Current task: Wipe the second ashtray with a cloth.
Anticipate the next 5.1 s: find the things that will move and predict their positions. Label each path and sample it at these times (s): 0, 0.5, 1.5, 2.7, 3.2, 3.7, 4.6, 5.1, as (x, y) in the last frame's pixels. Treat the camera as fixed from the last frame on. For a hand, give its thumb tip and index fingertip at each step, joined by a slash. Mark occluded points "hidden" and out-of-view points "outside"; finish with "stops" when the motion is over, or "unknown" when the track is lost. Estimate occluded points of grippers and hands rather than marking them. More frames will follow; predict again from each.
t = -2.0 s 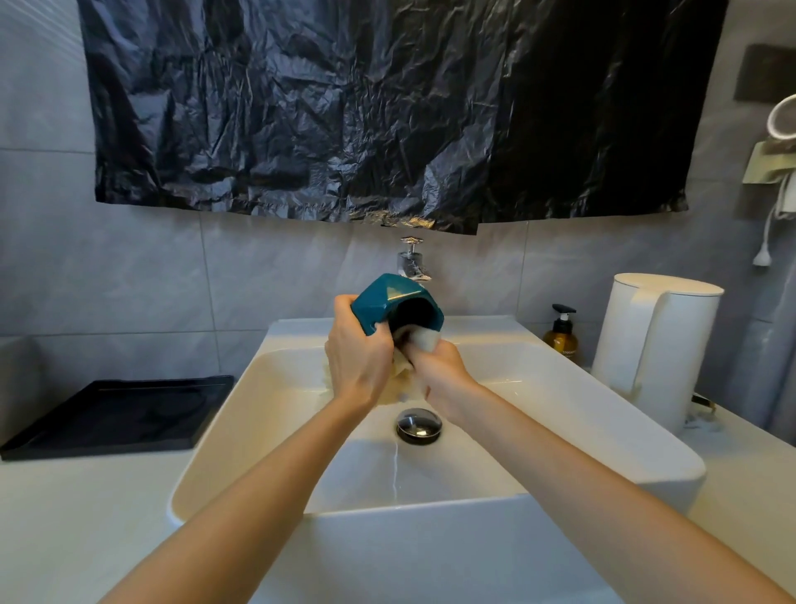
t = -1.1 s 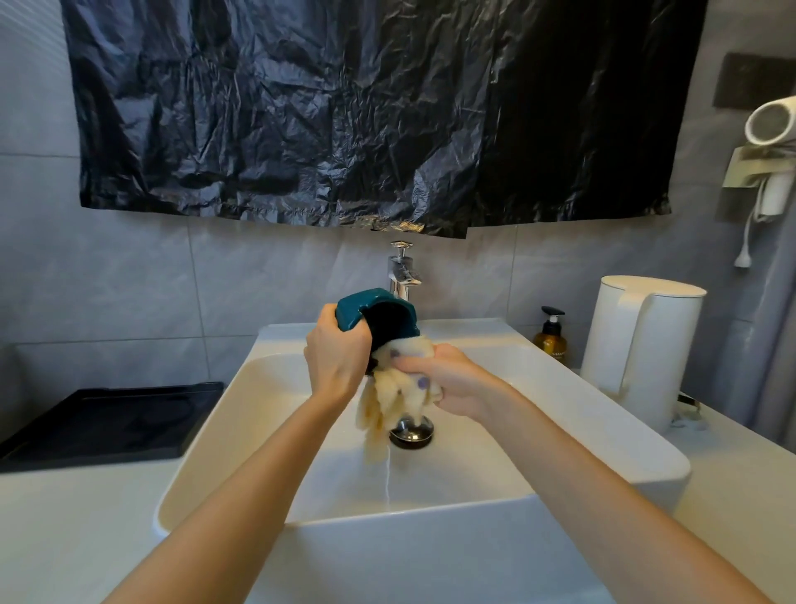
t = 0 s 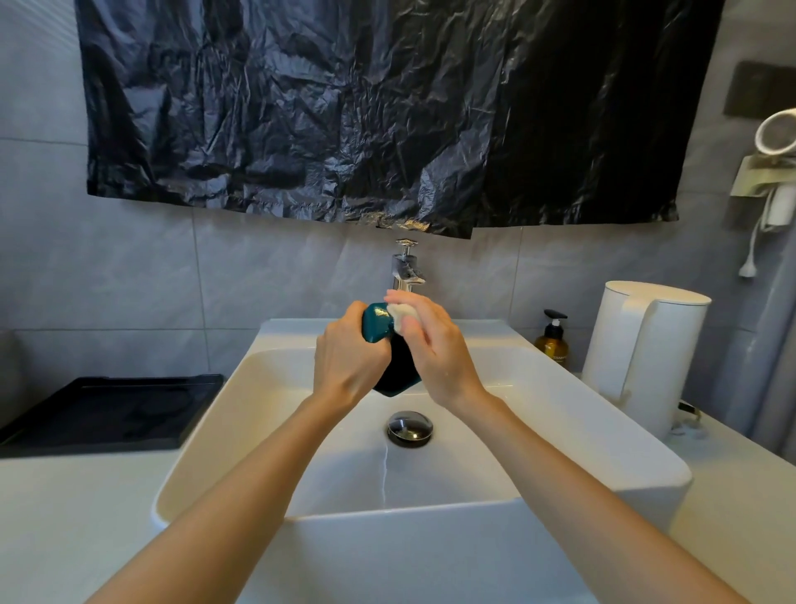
teal faceted ceramic ashtray: (392, 349) (393, 340) (374, 323) (410, 361) (372, 339) (378, 346) (391, 324) (381, 355)
cream wiping cloth: (402, 316) (421, 310) (417, 312) (431, 319) (409, 315) (400, 317) (426, 303) (399, 305)
left hand: (384, 329)/(378, 328) (383, 322)/(393, 310) (358, 329)/(366, 320) (415, 347)/(399, 326) (362, 323)/(363, 329) (367, 326)/(363, 333) (396, 319)/(379, 327) (393, 322)/(382, 321)
right hand: (407, 312)/(386, 298) (418, 303)/(408, 281) (407, 314)/(413, 286) (432, 325)/(415, 309) (382, 328)/(395, 297) (411, 306)/(393, 294) (419, 313)/(425, 284) (391, 308)/(383, 301)

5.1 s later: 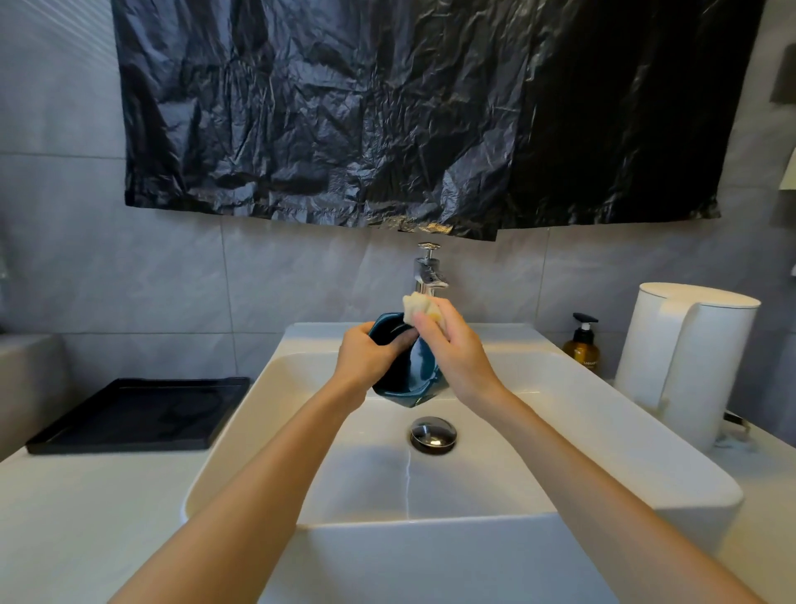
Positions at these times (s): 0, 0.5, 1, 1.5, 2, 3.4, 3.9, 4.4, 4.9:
teal faceted ceramic ashtray: (404, 360) (402, 357) (396, 348) (407, 344) (382, 351) (456, 328) (448, 325) (412, 334) (395, 336)
cream wiping cloth: (422, 310) (418, 305) (419, 302) (444, 309) (405, 322) (496, 300) (474, 312) (431, 328) (412, 318)
left hand: (416, 327)/(405, 326) (410, 328)/(396, 331) (400, 324)/(380, 336) (417, 335)/(397, 344) (399, 347)/(385, 350) (428, 306)/(415, 323) (418, 303)/(447, 333) (400, 303)/(413, 315) (391, 297)/(404, 312)
right hand: (413, 312)/(406, 306) (423, 304)/(404, 301) (424, 298)/(404, 302) (435, 324)/(438, 301) (394, 338)/(399, 301) (473, 309)/(490, 305) (450, 334)/(483, 302) (395, 361)/(427, 306) (410, 336)/(402, 310)

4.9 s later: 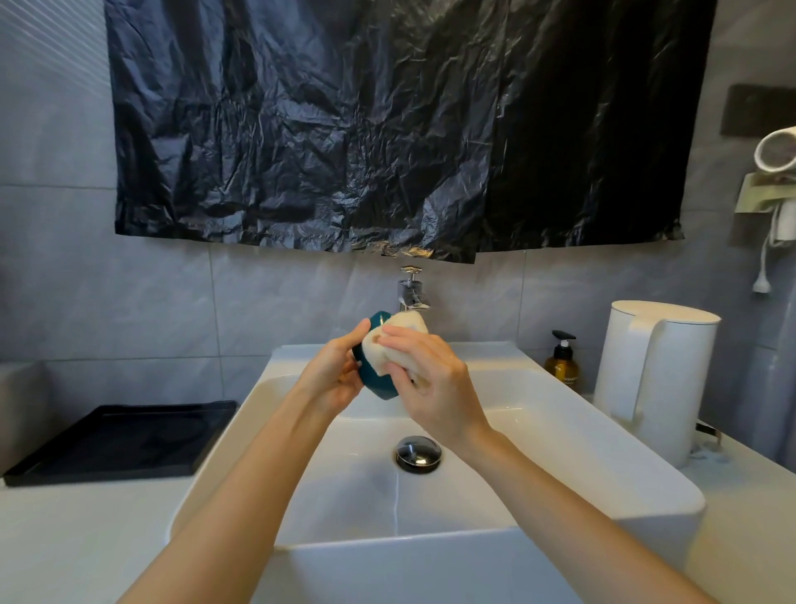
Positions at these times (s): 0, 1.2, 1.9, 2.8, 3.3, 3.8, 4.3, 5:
teal faceted ceramic ashtray: (378, 357) (398, 367) (364, 326) (395, 355) (390, 355) (391, 365) (395, 361) (401, 361)
cream wiping cloth: (393, 340) (424, 343) (407, 371) (424, 337) (425, 346) (428, 366) (434, 350) (439, 358)
left hand: (374, 320)/(387, 334) (392, 331)/(407, 339) (335, 302)/(354, 303) (381, 322)/(398, 328) (377, 321)/(390, 330) (386, 328)/(399, 338) (384, 324)/(399, 334) (394, 325)/(407, 333)
right hand: (392, 357)/(384, 333) (433, 331)/(419, 314) (404, 351)/(408, 332) (417, 336)/(415, 315) (413, 341)/(411, 333) (408, 345)/(411, 332) (418, 332)/(415, 320) (427, 331)/(431, 316)

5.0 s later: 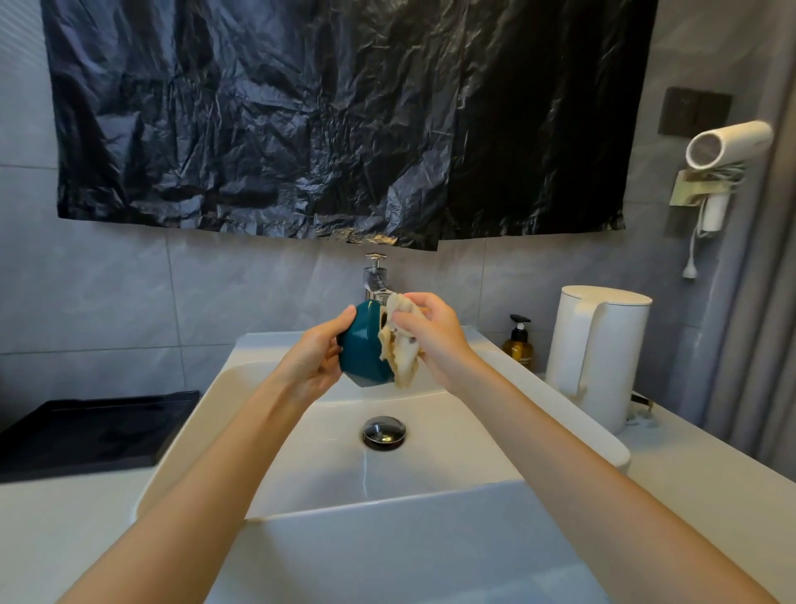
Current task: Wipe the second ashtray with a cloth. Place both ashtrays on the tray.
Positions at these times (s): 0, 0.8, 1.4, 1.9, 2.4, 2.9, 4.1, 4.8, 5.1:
teal faceted ceramic ashtray: (366, 344) (509, 371) (557, 414) (289, 468) outside outside outside stops
cream wiping cloth: (399, 338) (637, 392) (693, 560) stops
left hand: (358, 309)/(371, 317) (530, 339)/(533, 338) (592, 438)/(602, 414) (265, 578)/(285, 537) outside outside outside outside outside
right hand: (390, 314)/(394, 300) (666, 391)/(653, 384) (645, 353)/(606, 347) (331, 443)/(318, 435) outside outside outside outside outside

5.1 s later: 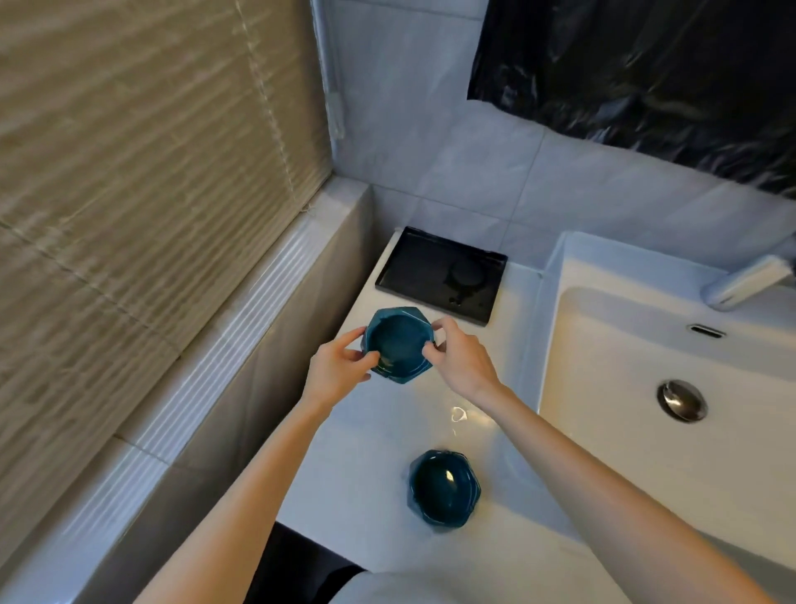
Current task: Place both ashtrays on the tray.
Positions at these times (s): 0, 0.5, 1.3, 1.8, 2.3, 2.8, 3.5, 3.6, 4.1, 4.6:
teal faceted ceramic ashtray: (444, 488) (444, 488) (444, 488) (444, 488) (444, 488) (444, 488) (438, 455) (438, 429) (462, 310) (468, 285)
teal faceted ceramic ashtray: (399, 344) (418, 260) (421, 257) (423, 251) stops
left hand: (378, 351)/(365, 322) (385, 246)/(389, 247) (391, 257)/(397, 241) (397, 251)/(398, 231) (401, 288)/(411, 272) (437, 460)/(437, 426) (418, 437)/(427, 413) (424, 406)/(428, 386) (409, 295)/(414, 277) (404, 285)/(415, 284)
right hand: (421, 341)/(429, 327) (435, 262)/(445, 264) (436, 256)/(440, 265) (437, 240)/(453, 248) (460, 312)/(455, 308) (472, 470)/(478, 454) (464, 454)/(467, 451) (465, 430)/(468, 426) (478, 309)/(483, 309) (485, 277)/(490, 279)

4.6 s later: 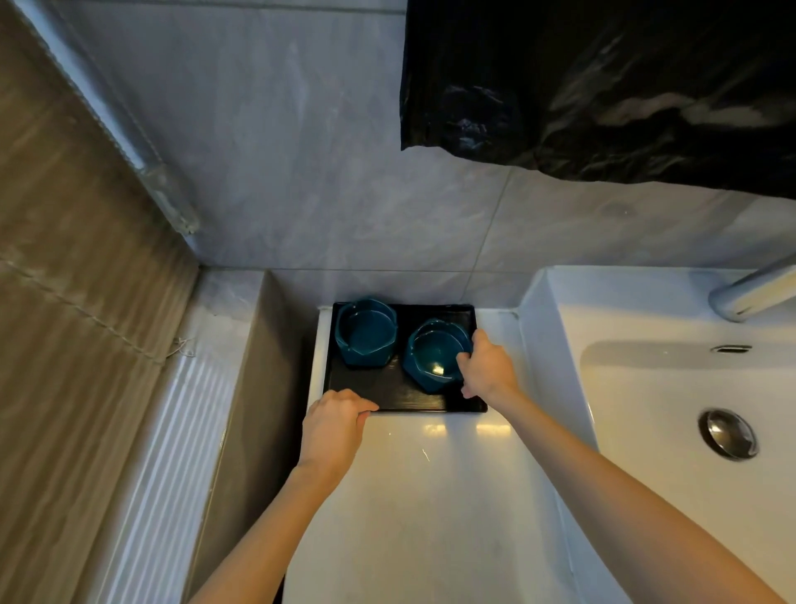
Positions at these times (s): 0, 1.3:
teal faceted ceramic ashtray: (438, 355) (439, 332)
left hand: (366, 403)/(377, 391) (368, 349)/(369, 335)
right hand: (463, 350)/(467, 348) (442, 356)/(436, 339)

